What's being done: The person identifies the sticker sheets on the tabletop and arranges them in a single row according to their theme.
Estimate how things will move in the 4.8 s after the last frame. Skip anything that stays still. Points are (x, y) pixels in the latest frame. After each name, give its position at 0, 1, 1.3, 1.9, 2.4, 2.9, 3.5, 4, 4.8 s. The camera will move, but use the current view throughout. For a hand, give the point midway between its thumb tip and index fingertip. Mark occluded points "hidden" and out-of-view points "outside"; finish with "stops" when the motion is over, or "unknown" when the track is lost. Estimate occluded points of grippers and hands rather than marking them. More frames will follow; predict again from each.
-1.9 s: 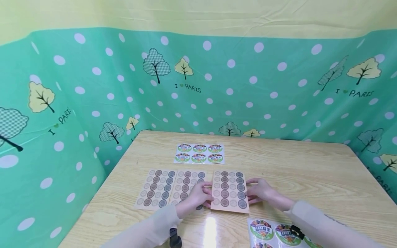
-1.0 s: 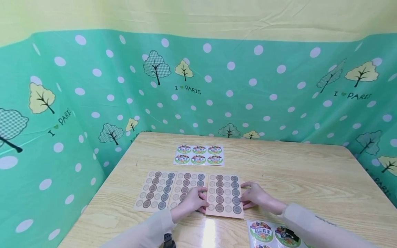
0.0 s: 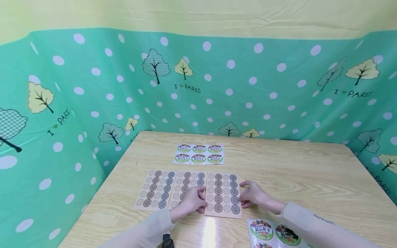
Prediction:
left hand: (204, 198) (214, 197) (220, 199) (235, 204) (249, 210) (258, 215) (260, 219) (259, 222) (258, 228)
right hand: (239, 195) (253, 197) (260, 199) (279, 205) (296, 214) (307, 220) (311, 224) (312, 229) (311, 234)

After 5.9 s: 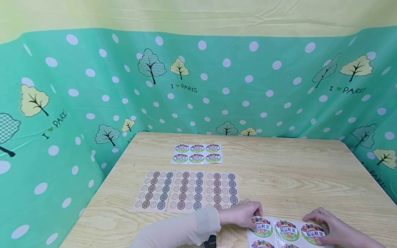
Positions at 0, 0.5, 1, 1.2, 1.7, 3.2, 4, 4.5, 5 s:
white sheet of six fruit stickers: (289, 242) (289, 242) (291, 241) (290, 240) (290, 238) (280, 205) (276, 200) stops
left hand: (257, 227) (258, 224) (261, 221) (261, 219) (260, 216) (251, 187) (248, 184) stops
right hand: (309, 232) (309, 232) (311, 230) (312, 227) (315, 222) (303, 191) (298, 188) (296, 188) (294, 189)

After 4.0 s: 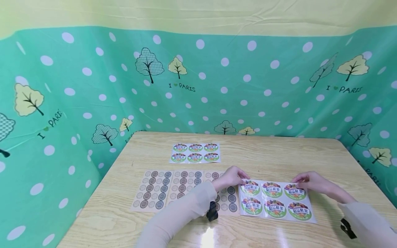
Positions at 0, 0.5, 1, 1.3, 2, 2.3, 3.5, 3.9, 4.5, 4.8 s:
left hand: (246, 183) (243, 185) (243, 185) (243, 185) (222, 170) (213, 167) (179, 160) (175, 158) (171, 155) (171, 155)
right hand: (295, 186) (293, 187) (292, 187) (291, 187) (277, 177) (266, 175) (235, 164) (229, 160) (221, 154) (219, 152)

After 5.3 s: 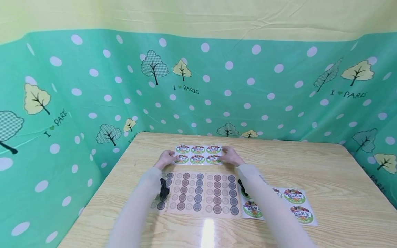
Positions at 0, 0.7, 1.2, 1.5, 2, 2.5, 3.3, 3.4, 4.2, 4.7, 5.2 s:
white sheet of six fruit stickers: (198, 154) (198, 154) (198, 154) (198, 154) (197, 152) (200, 150) (210, 150) (211, 150) (224, 154) (232, 157) (242, 161)
left hand: (173, 156) (175, 157) (175, 160) (174, 160) (172, 157) (174, 155) (183, 155) (184, 156) (196, 160) (203, 163) (212, 167)
right hand: (218, 153) (217, 154) (217, 154) (219, 154) (220, 154) (223, 152) (235, 152) (237, 152) (252, 156) (261, 160) (272, 165)

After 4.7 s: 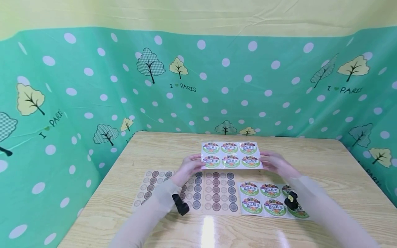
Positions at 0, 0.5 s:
white sheet of six fruit stickers: (230, 155) (240, 159)
left hand: (202, 161) (210, 165)
right hand: (259, 157) (270, 162)

